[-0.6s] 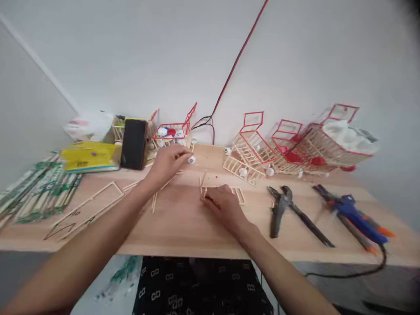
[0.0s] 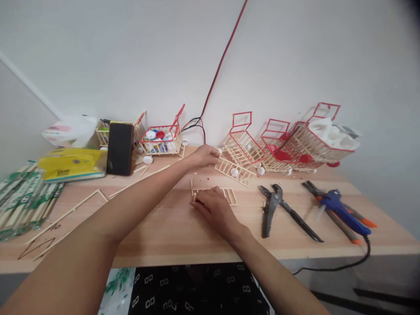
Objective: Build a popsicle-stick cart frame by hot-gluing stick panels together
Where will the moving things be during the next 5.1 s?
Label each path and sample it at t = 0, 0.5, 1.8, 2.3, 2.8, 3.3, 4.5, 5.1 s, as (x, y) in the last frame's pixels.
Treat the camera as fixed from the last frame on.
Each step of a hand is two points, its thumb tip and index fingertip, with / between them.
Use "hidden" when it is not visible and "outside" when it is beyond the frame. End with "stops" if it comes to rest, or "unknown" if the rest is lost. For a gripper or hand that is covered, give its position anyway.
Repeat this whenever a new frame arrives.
ladder-like wooden stick panel: (234, 171) (221, 149) (192, 224) (102, 241) (102, 242) (112, 235) (120, 230) (168, 276)
left hand: (220, 163)/(218, 164) (202, 143)/(200, 145) (162, 207)/(168, 194) (148, 204)/(166, 193) (151, 205)/(162, 196) (148, 204)/(160, 196) (137, 201)/(149, 194) (159, 223)/(159, 215)
right hand: (192, 202)/(195, 208) (192, 202)/(196, 209) (195, 206)/(192, 210) (192, 203)/(196, 210) (192, 203)/(196, 210) (192, 204)/(196, 210) (192, 206)/(192, 201) (231, 251)/(197, 234)

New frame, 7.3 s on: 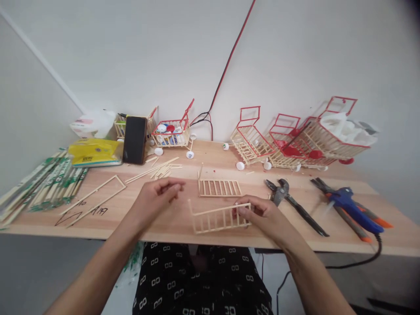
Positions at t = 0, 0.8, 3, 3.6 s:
ladder-like wooden stick panel: (221, 219) (199, 215) (160, 200) (160, 200)
left hand: (181, 186)/(184, 183) (179, 209)/(171, 218) (125, 176)/(128, 188) (149, 183)/(149, 191)
right hand: (237, 208)/(235, 209) (235, 182)/(231, 180) (235, 181)/(231, 178) (228, 182)/(227, 178)

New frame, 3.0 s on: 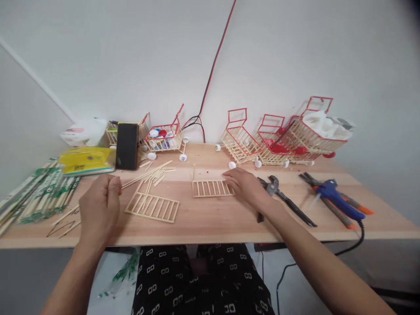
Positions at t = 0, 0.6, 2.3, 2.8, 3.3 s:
clear cup with white and gray lid: (345, 125) (345, 125) hidden (351, 129) outside
left hand: (118, 182)/(121, 194) (142, 187)/(143, 196) unknown

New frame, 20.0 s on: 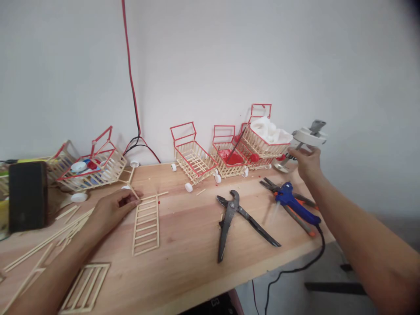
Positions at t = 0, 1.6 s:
clear cup with white and gray lid: (303, 147) (278, 142)

